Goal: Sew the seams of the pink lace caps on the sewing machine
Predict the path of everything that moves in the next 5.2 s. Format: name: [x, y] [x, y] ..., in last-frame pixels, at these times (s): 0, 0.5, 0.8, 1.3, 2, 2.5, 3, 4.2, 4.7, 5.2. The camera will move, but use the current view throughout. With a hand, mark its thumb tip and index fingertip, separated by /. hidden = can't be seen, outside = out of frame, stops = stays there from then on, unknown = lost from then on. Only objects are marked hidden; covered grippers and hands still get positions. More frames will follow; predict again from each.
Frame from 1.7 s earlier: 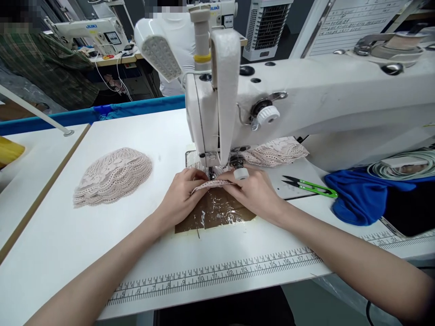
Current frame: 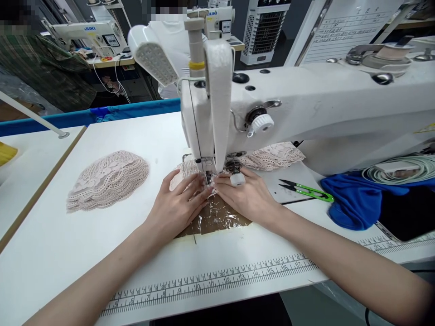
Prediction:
pink lace cap: [198, 174] [197, 175] [196, 174] [194, 172] [193, 168] [193, 164] [203, 204] [218, 212] [218, 210] [217, 202]
left hand: [204, 199]/[214, 189] [204, 205]/[214, 193] [204, 201]/[211, 190] [204, 200]/[211, 188] [204, 197]/[209, 184] [202, 194]/[203, 176] [197, 196]/[202, 194] [210, 205]/[214, 189] [212, 203]/[214, 186] [210, 225]/[216, 207]
right hand: [221, 186]/[218, 189] [219, 194]/[215, 190] [218, 193]/[214, 186] [218, 192]/[214, 186] [217, 190]/[213, 185] [218, 191]/[216, 186] [221, 198]/[214, 199] [220, 192]/[219, 186] [220, 192]/[219, 184] [218, 206]/[217, 198]

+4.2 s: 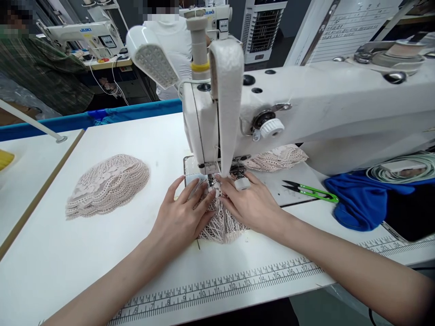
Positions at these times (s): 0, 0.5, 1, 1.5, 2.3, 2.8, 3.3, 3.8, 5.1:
pink lace cap: [220, 216] [221, 214] [220, 206] [216, 206] [214, 203] [214, 195] [210, 189] [204, 183] [198, 170]
left hand: [212, 209]/[215, 192] [214, 207]/[216, 190] [213, 230]/[218, 211] [201, 212]/[216, 196] [201, 208]/[215, 199] [202, 207]/[214, 197] [202, 201]/[213, 191] [205, 206]/[213, 196] [207, 197]/[209, 183]
right hand: [222, 195]/[220, 189] [222, 195]/[220, 187] [221, 210]/[219, 202] [232, 205]/[220, 208] [231, 200]/[216, 202] [228, 200]/[215, 200] [227, 195]/[216, 195] [226, 197]/[217, 196] [229, 190]/[218, 188]

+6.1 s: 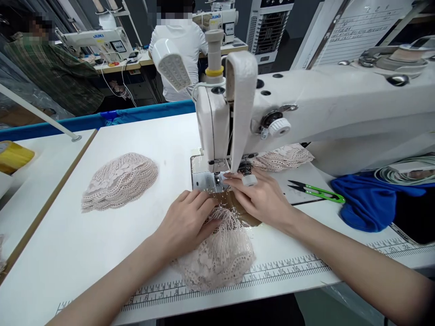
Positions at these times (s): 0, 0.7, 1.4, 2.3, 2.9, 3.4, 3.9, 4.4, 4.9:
pink lace cap: [219, 252] [207, 230] [207, 227] [213, 221] [210, 222] [210, 225] [210, 229] [207, 239] [198, 214]
left hand: [219, 217]/[219, 208] [200, 207]/[214, 194] [217, 208]/[216, 205] [207, 211]/[211, 214] [201, 210]/[218, 205] [207, 211]/[218, 207] [203, 215]/[220, 208] [211, 222]/[217, 228] [215, 214]/[227, 204]
right hand: [237, 186]/[225, 184] [216, 218]/[224, 212] [218, 224]/[216, 202] [229, 207]/[222, 202] [228, 206]/[222, 201] [227, 210]/[222, 210] [233, 221]/[232, 234] [231, 217]/[230, 223] [225, 189]/[226, 197]

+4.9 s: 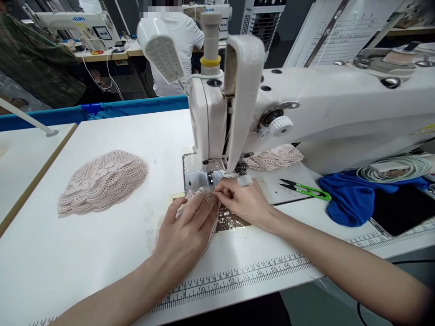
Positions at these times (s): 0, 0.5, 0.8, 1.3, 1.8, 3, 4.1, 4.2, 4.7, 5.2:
pink lace cap: [190, 216] [191, 209] [189, 208] [189, 209] [188, 209] [202, 191] [198, 197] [198, 197] [195, 187] [192, 186]
left hand: [208, 215]/[220, 204] [210, 205]/[218, 192] [209, 201]/[217, 190] [208, 200]/[218, 189] [209, 198]/[219, 187] [199, 188]/[209, 189] [210, 210]/[216, 203] [209, 209]/[216, 202] [206, 199]/[217, 191] [213, 212]/[217, 200]
right hand: [219, 189]/[220, 197] [230, 195]/[220, 193] [228, 193]/[224, 194] [229, 192]/[220, 189] [228, 191]/[219, 186] [224, 188]/[218, 188] [229, 202]/[223, 207] [230, 201]/[224, 207] [231, 193]/[222, 196] [227, 195]/[218, 198]

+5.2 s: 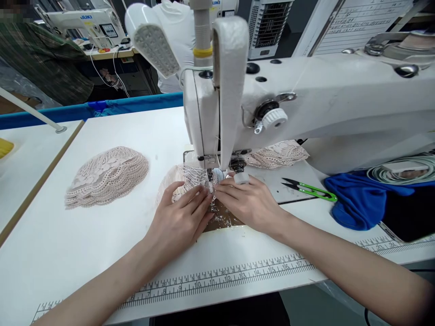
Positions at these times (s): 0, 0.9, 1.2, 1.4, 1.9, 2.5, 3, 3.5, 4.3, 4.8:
pink lace cap: [190, 183] [188, 175] [189, 173] [189, 172] [187, 169] [192, 169] [208, 218] [223, 193] [226, 190] [225, 189]
left hand: [211, 210]/[216, 198] [209, 200]/[213, 189] [208, 200]/[213, 191] [207, 199]/[213, 189] [205, 195]/[211, 186] [201, 192]/[199, 188] [196, 194]/[197, 194] [188, 193]/[209, 186] [198, 202]/[217, 192] [196, 202]/[217, 193]
right hand: [226, 193]/[217, 195] [220, 190]/[216, 187] [219, 191]/[215, 188] [220, 189]/[215, 187] [218, 190]/[214, 185] [221, 188]/[215, 184] [218, 197]/[212, 197] [210, 214]/[222, 212] [220, 189]/[222, 187] [220, 189]/[216, 179]

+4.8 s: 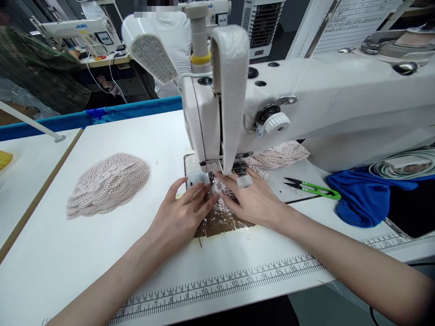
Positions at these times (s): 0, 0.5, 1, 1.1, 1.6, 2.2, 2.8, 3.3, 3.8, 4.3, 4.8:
pink lace cap: [228, 192] [231, 187] [230, 187] [229, 187] [229, 185] [231, 180] [232, 180] [231, 177] [228, 173] stops
left hand: [199, 206]/[220, 196] [208, 192]/[214, 191] [211, 209]/[219, 200] [211, 208]/[220, 199] [211, 208]/[218, 196] [211, 202]/[216, 191] [212, 209]/[216, 199] [211, 204]/[212, 189] [212, 202]/[212, 187] [210, 197]/[211, 180] [206, 196]/[208, 184]
right hand: [223, 192]/[218, 182] [230, 198]/[217, 188] [232, 199]/[222, 202] [232, 199]/[221, 202] [233, 197]/[222, 201] [229, 193]/[220, 195] [219, 203]/[216, 197] [221, 199]/[216, 193] [221, 197]/[216, 190] [221, 193]/[215, 185] [231, 187]/[219, 180]

